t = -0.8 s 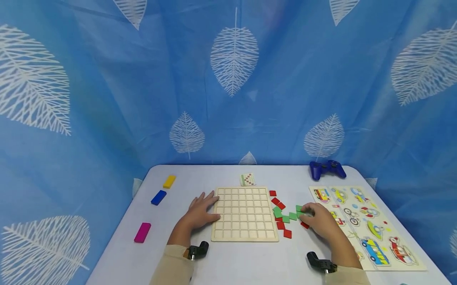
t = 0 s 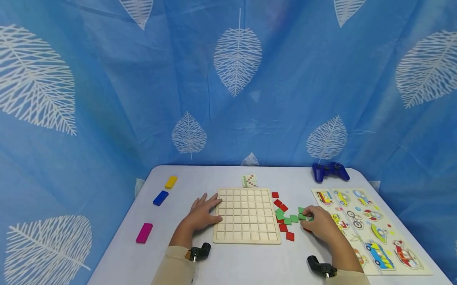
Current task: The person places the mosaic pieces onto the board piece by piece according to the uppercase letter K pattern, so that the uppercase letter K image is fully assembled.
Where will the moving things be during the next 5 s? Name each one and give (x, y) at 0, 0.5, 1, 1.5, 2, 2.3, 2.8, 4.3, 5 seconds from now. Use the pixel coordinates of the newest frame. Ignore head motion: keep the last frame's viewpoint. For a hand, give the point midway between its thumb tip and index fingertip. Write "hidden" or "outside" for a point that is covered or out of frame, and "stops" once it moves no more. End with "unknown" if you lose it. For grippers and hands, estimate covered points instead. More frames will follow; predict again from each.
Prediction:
green square mosaic tile: (302, 216) (302, 218) (291, 204) (259, 195) (241, 189) (234, 188) (230, 190) stops
right hand: (304, 221) (304, 220) (292, 207) (260, 197) (242, 190) (235, 190) (231, 191) (231, 192) (262, 192)

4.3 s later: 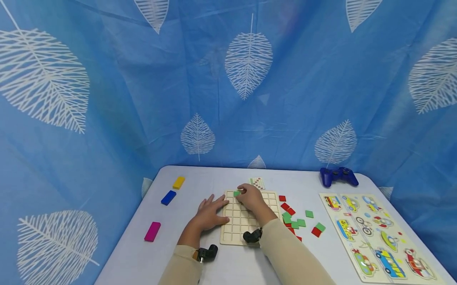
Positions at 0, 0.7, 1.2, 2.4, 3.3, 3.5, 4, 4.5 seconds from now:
green square mosaic tile: (309, 214) (309, 214) hidden (309, 214) (305, 208) (297, 204) (273, 198) (253, 196)
right hand: (238, 193) (269, 194) (296, 203) (311, 216) (307, 211) (298, 207) (274, 200) (254, 198)

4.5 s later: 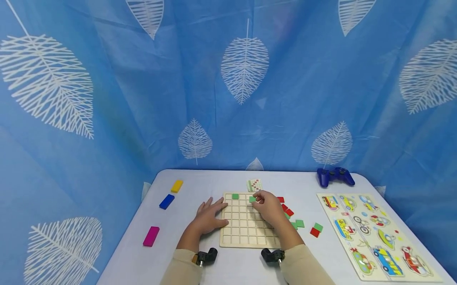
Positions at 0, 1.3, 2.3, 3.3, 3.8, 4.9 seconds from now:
green square mosaic tile: (253, 199) (237, 205) stops
right hand: (254, 201) (239, 207) (238, 205) (274, 208) (302, 218) (322, 229)

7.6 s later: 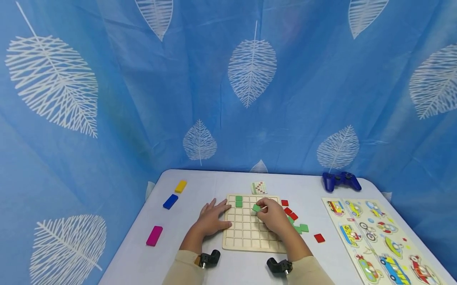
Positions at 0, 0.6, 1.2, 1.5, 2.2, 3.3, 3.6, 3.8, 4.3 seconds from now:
green square mosaic tile: (256, 208) (240, 209) stops
right hand: (259, 211) (241, 212) (241, 212) (240, 211) (241, 212) (289, 223) (295, 229) (295, 229) (291, 226)

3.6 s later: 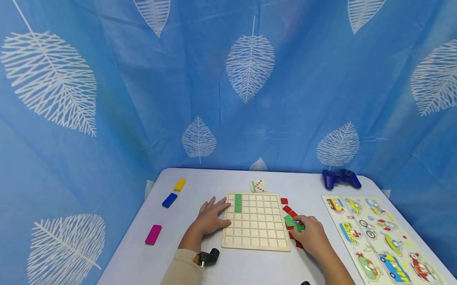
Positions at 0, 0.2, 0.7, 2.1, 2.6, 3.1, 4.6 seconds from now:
green square mosaic tile: (289, 222) (289, 222) (290, 222) (283, 217) (263, 215) (246, 214) (239, 216)
right hand: (294, 227) (295, 227) (291, 225) (284, 219) (264, 218) (247, 217) (241, 218)

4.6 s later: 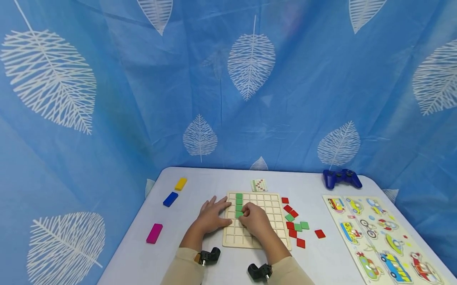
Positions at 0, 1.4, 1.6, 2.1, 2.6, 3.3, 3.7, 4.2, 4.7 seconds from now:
green square mosaic tile: (305, 226) (305, 226) (305, 226) (305, 226) (305, 227) (309, 225) (309, 226) (308, 225) (285, 218)
right hand: (242, 217) (252, 218) (262, 219) (289, 223) (300, 234) (307, 227) (309, 228) (309, 228) (286, 220)

